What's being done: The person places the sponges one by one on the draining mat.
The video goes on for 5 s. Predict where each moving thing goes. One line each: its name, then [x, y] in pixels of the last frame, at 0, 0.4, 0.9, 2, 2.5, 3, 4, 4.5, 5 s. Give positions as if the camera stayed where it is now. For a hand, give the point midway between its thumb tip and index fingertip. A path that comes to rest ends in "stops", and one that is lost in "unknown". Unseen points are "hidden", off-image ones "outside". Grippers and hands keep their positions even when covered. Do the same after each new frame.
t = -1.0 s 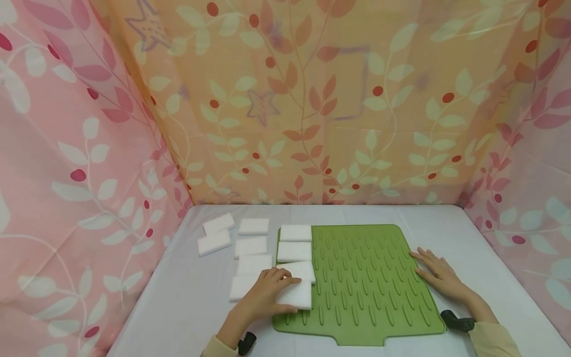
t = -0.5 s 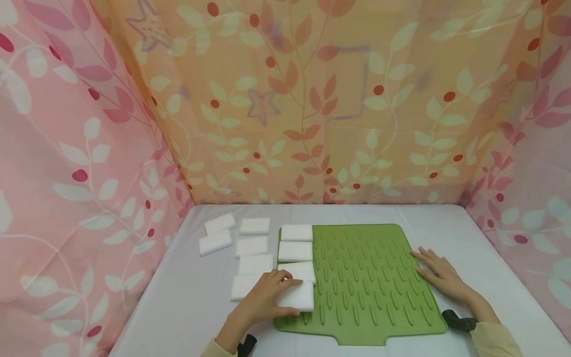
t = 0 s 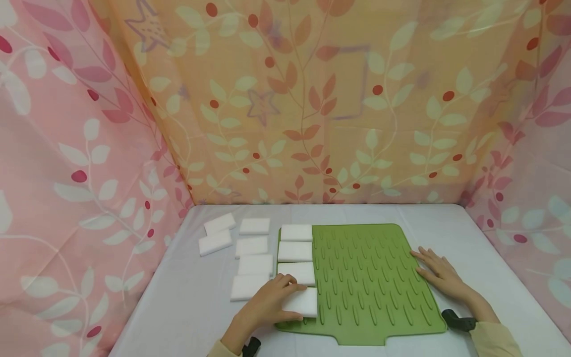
left hand: [304, 306] [305, 307] [304, 305] [254, 269] [235, 259] [225, 250] [214, 242] [214, 245] [220, 243]

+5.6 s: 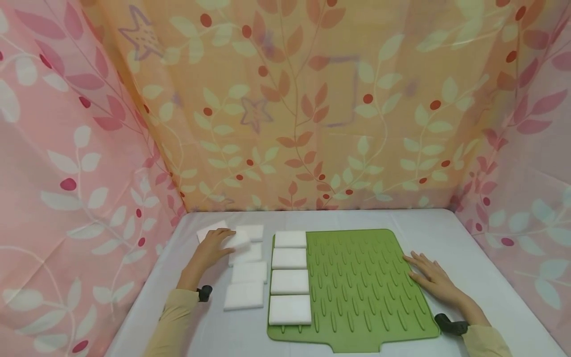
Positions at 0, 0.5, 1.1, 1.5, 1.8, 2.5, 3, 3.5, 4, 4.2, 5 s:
white rectangular sponge: [236, 242] [254, 237] [272, 236] [288, 235] [301, 235] [321, 234] [327, 235] [327, 240] stops
left hand: [233, 243] [253, 242] [271, 240] [287, 238] [299, 237] [321, 238] [328, 239] [328, 241] [327, 241] [326, 237] [310, 228]

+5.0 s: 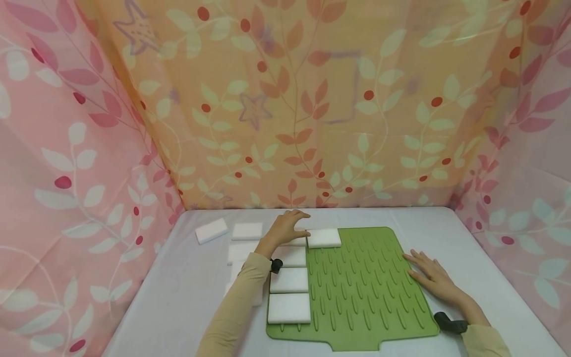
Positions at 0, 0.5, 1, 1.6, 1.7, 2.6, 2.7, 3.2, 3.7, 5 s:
white rectangular sponge: [211, 231] [211, 231] [211, 231] [211, 231] [211, 231] [214, 228] [214, 229] [218, 229] [229, 226] [274, 234]
left hand: [309, 227] [290, 224] [266, 225] [237, 227] [233, 227] [208, 230] [207, 231] [211, 229] [222, 226] [270, 235]

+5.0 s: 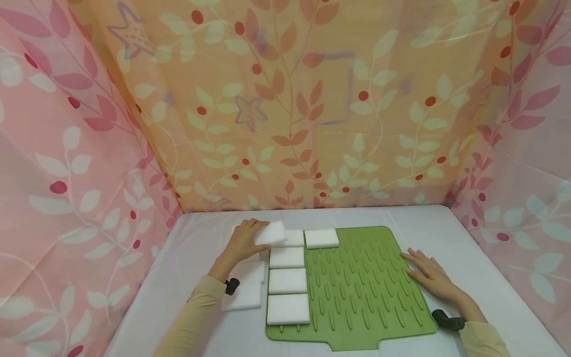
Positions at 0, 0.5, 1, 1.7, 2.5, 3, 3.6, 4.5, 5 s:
white rectangular sponge: [269, 234] [283, 237] [299, 239] [324, 248] [327, 256] stops
left hand: [268, 236] [281, 239] [297, 240] [321, 249] [326, 259] [326, 259] [322, 255] [300, 255] [285, 264]

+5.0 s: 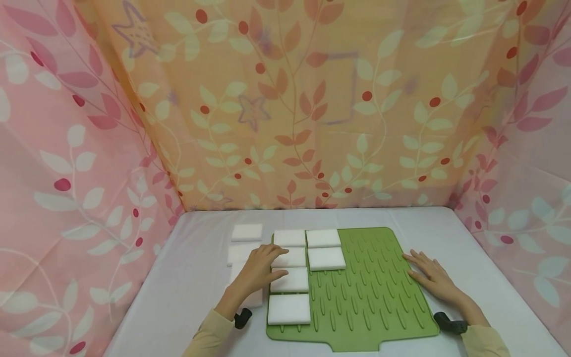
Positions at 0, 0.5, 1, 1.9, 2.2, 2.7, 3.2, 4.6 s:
white rectangular sponge: [252, 299] [252, 299] [252, 299] [252, 299] [246, 294] [242, 299] [241, 294] [275, 276]
left hand: [287, 264] [271, 272] [257, 282] [247, 298] [247, 299] [243, 301] [241, 297] [276, 280]

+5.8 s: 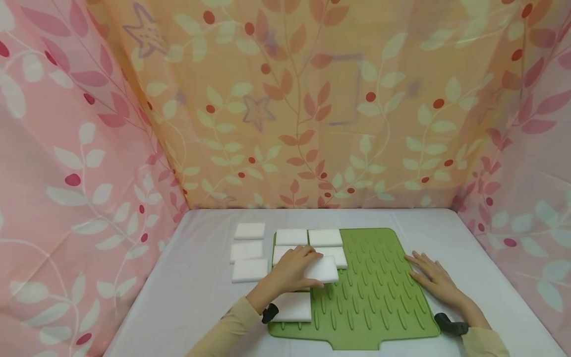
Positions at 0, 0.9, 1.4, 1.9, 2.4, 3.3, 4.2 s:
white rectangular sponge: [320, 270] [336, 280] [335, 280] stops
left hand: [322, 272] [338, 282] [337, 282] [338, 283] [332, 273] [299, 263] [259, 267]

